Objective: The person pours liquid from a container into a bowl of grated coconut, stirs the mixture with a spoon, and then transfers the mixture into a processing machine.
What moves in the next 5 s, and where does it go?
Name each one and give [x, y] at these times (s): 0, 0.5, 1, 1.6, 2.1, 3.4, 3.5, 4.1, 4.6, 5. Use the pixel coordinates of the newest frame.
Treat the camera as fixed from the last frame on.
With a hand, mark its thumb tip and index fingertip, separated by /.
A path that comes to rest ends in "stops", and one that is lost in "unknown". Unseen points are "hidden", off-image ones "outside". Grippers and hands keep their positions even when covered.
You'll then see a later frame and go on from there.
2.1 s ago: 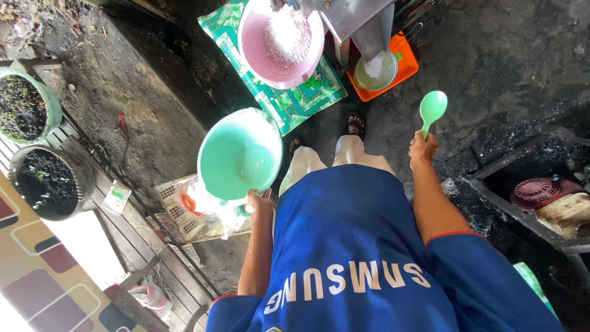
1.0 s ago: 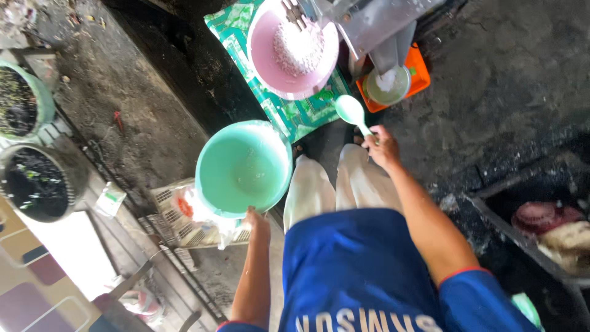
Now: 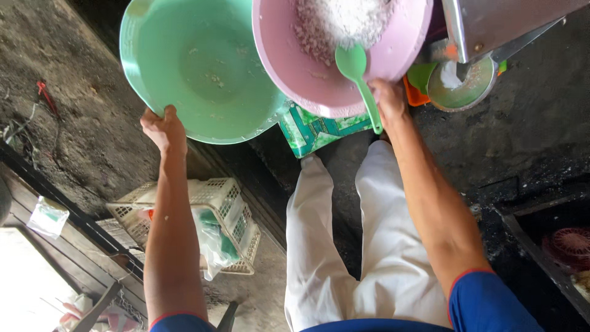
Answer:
mint green plastic basin: [207, 63] outside [346, 36] stops
pink plastic basin: [341, 37] [355, 95] [397, 182] outside hidden hidden hidden hidden hidden hidden
green plastic spoon: [360, 81] [362, 164] [390, 227] outside outside outside outside outside outside outside
left hand: [170, 109]/[169, 115] [247, 15]/[242, 3] [283, 63]/[252, 52] outside outside outside outside outside outside outside
right hand: [369, 83]/[368, 85] [374, 169]/[368, 162] [402, 237]/[404, 233] outside outside outside outside unknown

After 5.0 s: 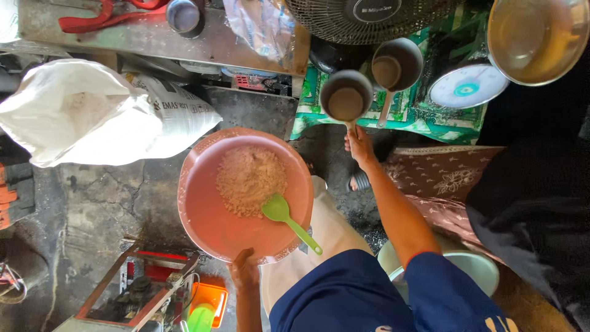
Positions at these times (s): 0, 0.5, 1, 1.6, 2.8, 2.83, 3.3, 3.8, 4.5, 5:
pink plastic basin: [245, 196] [252, 190] [239, 194] [245, 194] [198, 289] [200, 294] outside outside outside [197, 296]
green plastic spoon: [289, 219] [295, 213] [286, 217] [292, 213] [245, 301] [246, 305] outside outside outside [251, 296]
gray dipper with long handle: [347, 96] [351, 86] [351, 86] [346, 99] [252, 166] [253, 174] [244, 225] [213, 238] [276, 201] [328, 147]
left hand: [252, 252]/[247, 249] [260, 247]/[238, 232] [251, 252]/[233, 240] [258, 249]/[239, 237] outside outside outside outside outside outside
right hand: [347, 129]/[345, 132] [424, 191]/[417, 181] [343, 116]/[359, 115] [353, 129]/[360, 139] [266, 206]/[268, 209] [265, 211]/[266, 214] [251, 265]/[253, 267] [228, 284]/[232, 282] [280, 256]/[280, 252] [328, 194]/[327, 196]

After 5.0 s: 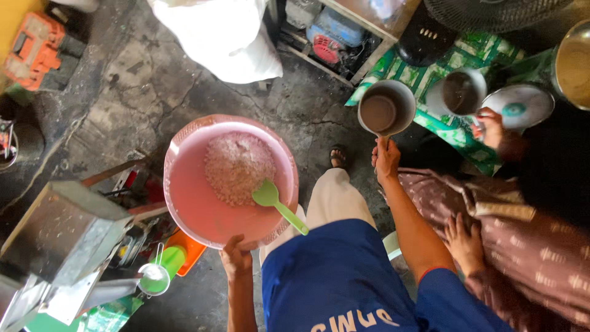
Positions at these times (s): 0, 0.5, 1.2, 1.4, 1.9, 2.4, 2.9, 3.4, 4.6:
pink plastic basin: [231, 183] [288, 151] [347, 108] [359, 101] [374, 100] [374, 106] [317, 144] [241, 203] outside
green plastic spoon: [277, 204] [327, 175] [369, 142] [380, 139] [389, 139] [391, 145] [350, 172] [285, 206] [2, 318]
gray dipper with long handle: [386, 109] [405, 75] [402, 70] [402, 70] [402, 70] [402, 70] [402, 70] [402, 70] hidden
gray dipper with long handle: [458, 93] [458, 93] [444, 91] [452, 88] [464, 78] [472, 68] [442, 88] [428, 106] hidden
left hand: [245, 235]/[238, 225] [295, 204]/[296, 194] [335, 149]/[327, 139] [343, 143]/[336, 134] [354, 147]/[346, 132] [353, 149]/[344, 137] [316, 198]/[312, 190] [273, 249]/[261, 247] outside
right hand: [382, 137]/[377, 142] [402, 87]/[397, 95] [441, 94]/[432, 110] [448, 95]/[443, 110] [459, 105]/[457, 122] [467, 92]/[460, 110] [445, 92]/[438, 99] [359, 126]/[360, 126] [7, 296]/[11, 295]

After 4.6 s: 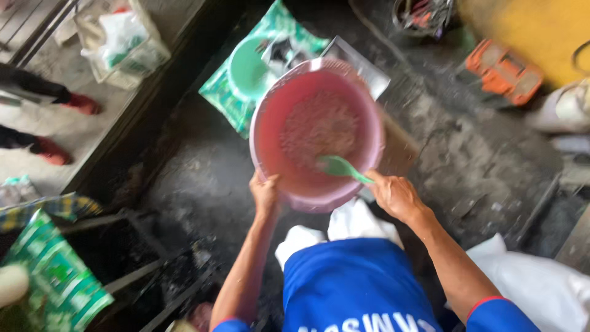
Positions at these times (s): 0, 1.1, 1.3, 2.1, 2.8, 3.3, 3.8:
pink plastic basin: [317, 135] [328, 43] [329, 36] [337, 33] [338, 32] [335, 30] [338, 26]
green plastic spoon: [345, 169] [357, 68] [354, 74] [310, 45] [345, 65] [336, 22] [348, 20]
left hand: [284, 179]/[279, 167] [276, 48]/[273, 21] [269, 47]/[274, 12] [278, 40]/[284, 9] [279, 48]/[286, 12] [281, 47]/[293, 10] [280, 52]/[294, 11]
right hand: [372, 192]/[367, 184] [375, 81]/[367, 72] [378, 89]/[371, 82] [344, 50]/[331, 49] [377, 82]/[361, 70] [366, 39]/[358, 34] [382, 38]/[367, 26]

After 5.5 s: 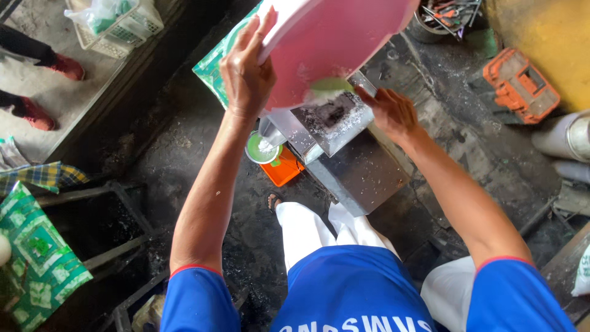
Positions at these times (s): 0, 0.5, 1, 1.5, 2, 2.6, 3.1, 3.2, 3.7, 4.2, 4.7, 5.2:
pink plastic basin: [330, 35] [333, 34] [327, 45] [324, 39] [339, 45] [209, 123] [210, 229] [211, 237] [194, 219] [181, 225] [193, 222] [191, 243]
green plastic spoon: [336, 87] [341, 99] [350, 13] [326, 92] [337, 63] [342, 122] [341, 109] [332, 124] [346, 107] [343, 101] [341, 110] [310, 310]
left hand: [256, 64]/[271, 17] [256, 62]/[274, 12] [255, 62]/[272, 14] [253, 64]/[269, 13] [258, 67]/[279, 13] [193, 182]/[181, 176] [221, 277]/[210, 281] [224, 274]/[213, 284] [214, 252]/[209, 254] [181, 262]/[173, 267] [195, 261]/[192, 261] [193, 277]/[188, 282]
right hand: [375, 95]/[367, 89] [374, 115]/[355, 97] [383, 51]/[373, 22] [358, 117]/[346, 100] [366, 93]/[352, 70] [362, 127]/[367, 131] [374, 120]/[375, 131] [353, 121]/[360, 135] [366, 128]/[369, 129] [356, 116]/[362, 121] [353, 156]/[355, 138] [306, 329]/[311, 318]

